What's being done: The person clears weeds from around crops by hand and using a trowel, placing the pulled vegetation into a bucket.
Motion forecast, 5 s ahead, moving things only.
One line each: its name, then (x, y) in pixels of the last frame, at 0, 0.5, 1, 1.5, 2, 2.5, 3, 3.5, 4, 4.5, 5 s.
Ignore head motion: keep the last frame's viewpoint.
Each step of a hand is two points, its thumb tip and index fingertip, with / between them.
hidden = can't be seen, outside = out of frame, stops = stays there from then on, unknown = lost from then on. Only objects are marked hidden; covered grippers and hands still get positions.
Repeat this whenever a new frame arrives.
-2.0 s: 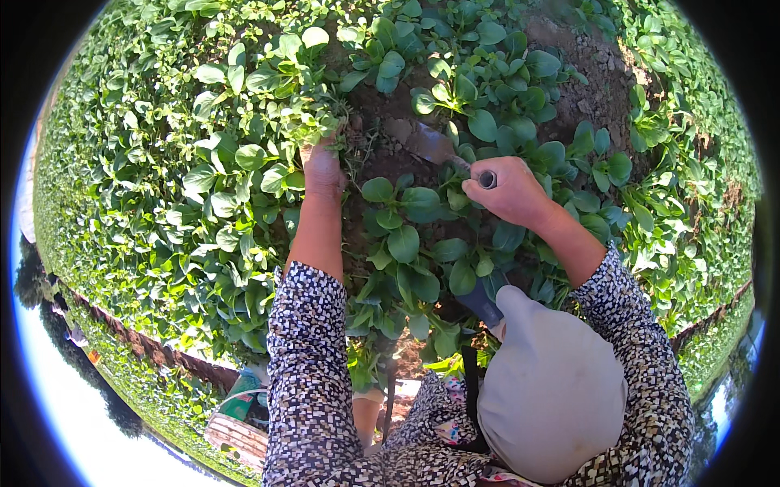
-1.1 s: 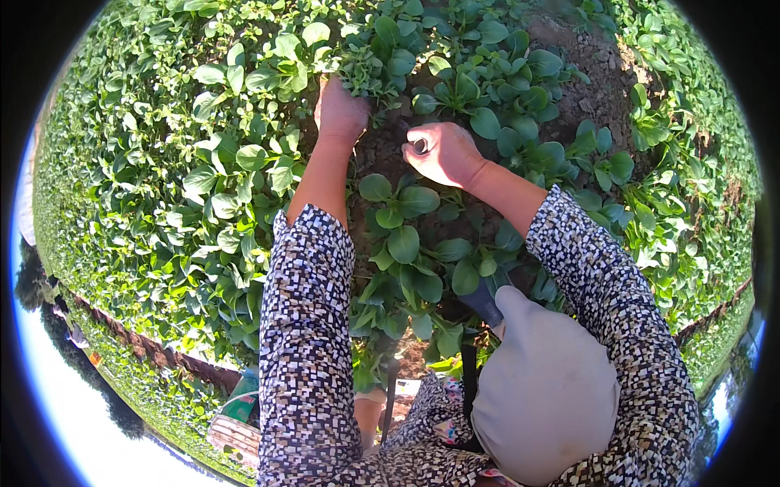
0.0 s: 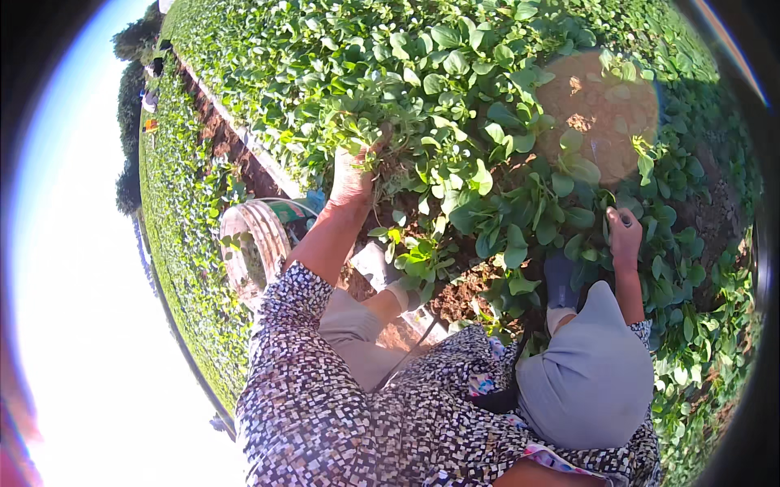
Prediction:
metal hand trowel: (606, 195) (608, 200) (632, 227) (628, 214) (626, 216) (621, 208) (629, 207) (635, 208) (636, 187) (640, 153) (657, 157)
bunch of leafy weeds with roots: (369, 131) (240, 255) hidden hidden hidden hidden hidden hidden hidden hidden hidden
bunch of small-leaved weeds: hidden hidden hidden (649, 140) (649, 140) (649, 140) (643, 126) (650, 144) (585, 133) (578, 101) (574, 98)
left hand: (375, 142)/(380, 129) (255, 262)/(249, 260) (427, 113)/(437, 93) (618, 168)/(616, 134) (638, 168)/(622, 144) (634, 160)/(626, 131) (640, 143)/(633, 126) (642, 164)/(639, 151) (590, 135)/(599, 139) (582, 125)/(573, 121) (576, 121)/(567, 117)
right hand: (610, 208)/(613, 223) (606, 225)/(612, 233) (635, 253)/(632, 267) (630, 234)/(629, 248) (629, 232)/(626, 243) (627, 211)/(623, 223) (634, 223)/(631, 236) (632, 214)/(634, 226) (649, 205)/(645, 221) (643, 164)/(646, 179) (663, 164)/(659, 178)

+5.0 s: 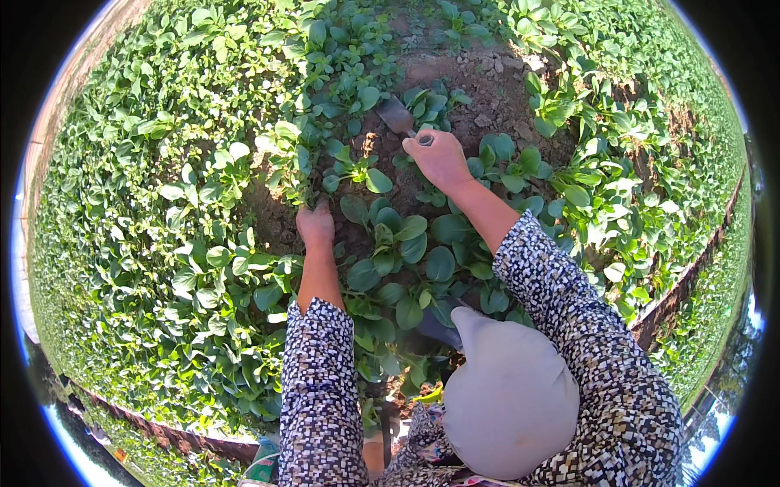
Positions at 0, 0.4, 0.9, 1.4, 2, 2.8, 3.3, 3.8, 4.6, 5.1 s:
metal hand trowel: (405, 125) (403, 127) (412, 132) (401, 115) (413, 185) (406, 192) stops
bunch of small-leaved weeds: (302, 181) (301, 180) (301, 179) (300, 184) (310, 182) (305, 187) (308, 187) (310, 189) (320, 223) (304, 203)
right hand: (406, 141)/(418, 151) (394, 145)/(404, 154) (396, 119)/(403, 132) (397, 132)/(409, 142) (419, 239)/(430, 233) (386, 94)/(378, 68) (367, 96)/(362, 87) (367, 4)/(365, 12) (370, 191)/(356, 175) (366, 108)/(358, 97)

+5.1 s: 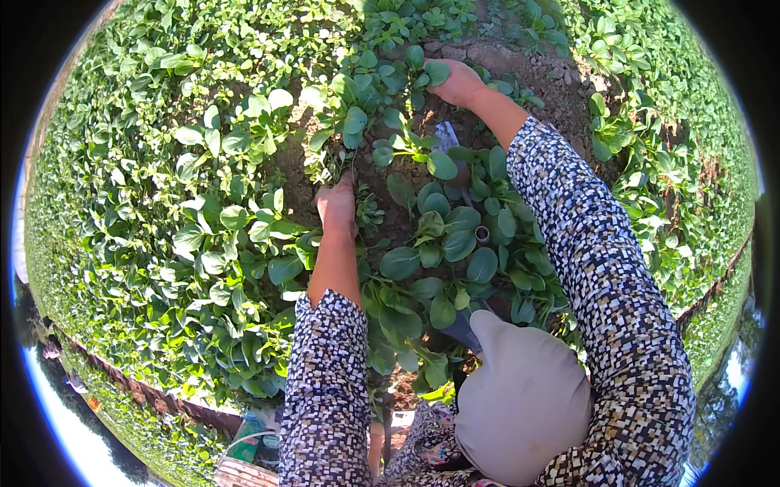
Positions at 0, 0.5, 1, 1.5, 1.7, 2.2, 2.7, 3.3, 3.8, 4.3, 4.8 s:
bunch of small-leaved weeds: (335, 170) (337, 169) (343, 169) (337, 171) (340, 170) (370, 180) (343, 188) (344, 186) (345, 186) (363, 184) (358, 203)
left hand: (351, 170)/(345, 179) (351, 169)/(347, 178) (358, 166)/(354, 179) (350, 169)/(349, 181) (353, 166)/(354, 179) (382, 179)/(381, 172) (354, 185)/(349, 186) (360, 182)/(352, 181) (360, 178)/(352, 179) (381, 176)/(378, 173) (360, 182)/(369, 175)
right hand: (423, 82)/(416, 68) (425, 70)/(421, 65) (461, 39)/(460, 39) (416, 104)/(422, 98) (421, 100)/(427, 99) (407, 215)/(399, 200) (481, 138)/(486, 121) (480, 129)/(487, 115) (482, 125)/(482, 116) (505, 127)/(502, 125) (454, 180)/(444, 159)

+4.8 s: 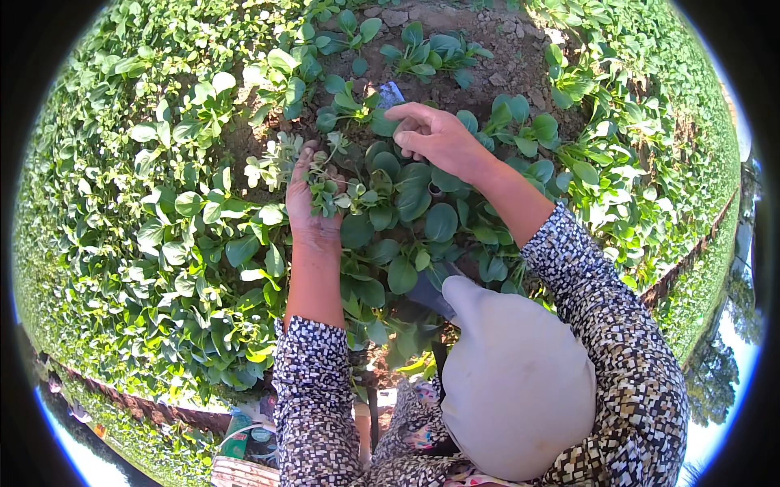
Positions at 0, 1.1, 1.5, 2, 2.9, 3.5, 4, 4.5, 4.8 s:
metal hand trowel: (407, 141) (394, 153) (454, 139) (471, 125) (396, 98) (366, 99) (356, 86) (336, 73) (354, 84)
bunch of small-leaved weeds: (305, 174) (284, 170) stops
left hand: (305, 153)/(314, 145) (303, 158)/(292, 167) (300, 158)/(288, 169) (302, 158)/(286, 172) (305, 156)/(285, 170) (307, 157)/(289, 170) (310, 156)/(290, 173) (311, 157)/(298, 165) (312, 157)/(298, 163)
right hand: (398, 138)/(388, 121) (404, 215)/(391, 190) (477, 173)/(495, 180) (483, 146)/(495, 155) (417, 130)/(436, 132) (372, 122)/(393, 128) (362, 106)/(380, 112) (332, 83)/(348, 86) (362, 98)/(375, 104)

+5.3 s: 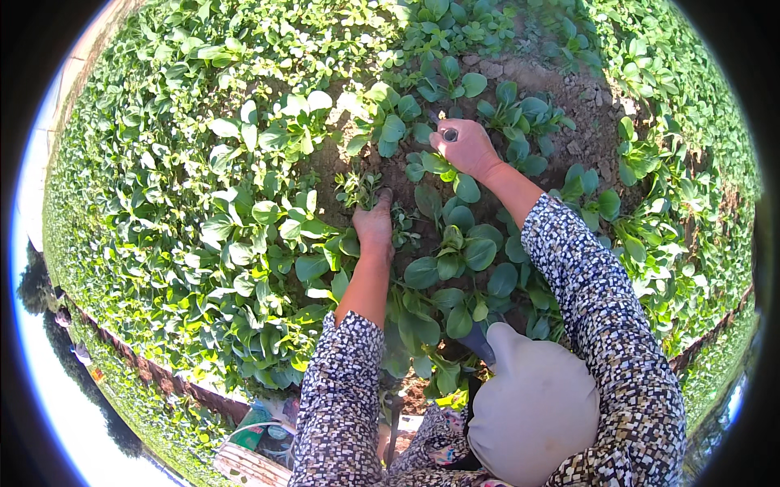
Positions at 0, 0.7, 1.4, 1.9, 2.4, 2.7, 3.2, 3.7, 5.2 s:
metal hand trowel: (441, 125) (441, 131) (443, 120) (404, 179) (360, 196) (341, 191) (358, 208) (361, 209) (347, 201)
bunch of small-leaved weeds: (366, 192) (422, 71) (341, 224) (373, 254) (304, 246) (279, 238) (286, 192) (288, 247) (343, 231)
left hand: (389, 190)/(376, 187) (420, 108)/(405, 71) (340, 207)/(352, 202) (384, 234)/(394, 232) (287, 231)/(300, 225) (262, 216)/(277, 216) (295, 207)/(287, 207) (280, 239)/(292, 237) (347, 247)/(332, 234)
right hand: (433, 137)/(445, 141) (436, 145)/(446, 147) (438, 139)/(448, 141) (447, 195)/(466, 203) (383, 216)/(393, 212) (364, 206)/(375, 200) (382, 225)/(400, 221) (380, 230)/(393, 228) (368, 216)/(381, 210)

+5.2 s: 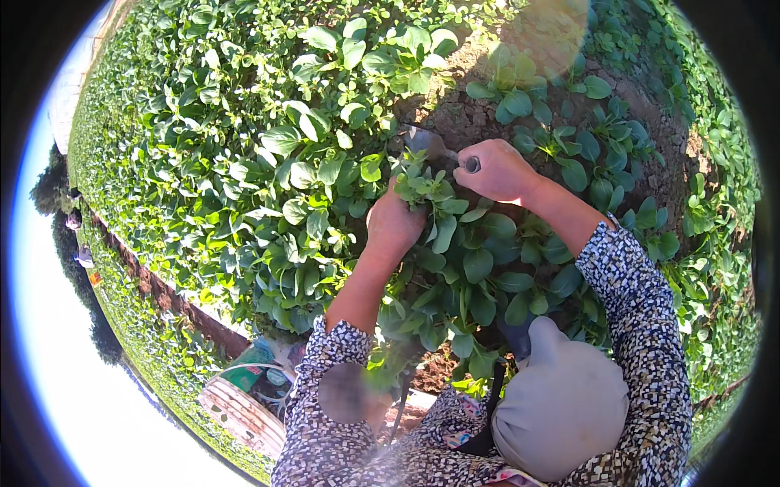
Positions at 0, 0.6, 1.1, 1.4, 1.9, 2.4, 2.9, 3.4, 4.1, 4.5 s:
metal hand trowel: (441, 151) (435, 131) (417, 149) (416, 161) (465, 141) (435, 137) (434, 136) (405, 135) (386, 123) (429, 114)
bunch of small-leaved weeds: (422, 181) (437, 177) (407, 214) (352, 138) (312, 119) (376, 79) (311, 142) (336, 94) (341, 71) (327, 123)
left hand: (422, 199)/(408, 181) (439, 200)/(431, 181) (431, 226)/(424, 207) (367, 155)/(353, 149) (335, 123)/(338, 119) (389, 102)/(371, 95) (308, 136)/(312, 133) (355, 112)/(331, 116) (354, 95)/(335, 93) (309, 111)/(318, 103)
right hand: (460, 173)/(474, 171) (444, 143)/(461, 139) (434, 163)/(448, 156) (423, 187)/(424, 184) (469, 176)/(472, 172) (442, 165)/(455, 165) (446, 164)/(452, 162) (405, 157)/(412, 153) (389, 137)/(392, 137) (436, 140)/(447, 142)

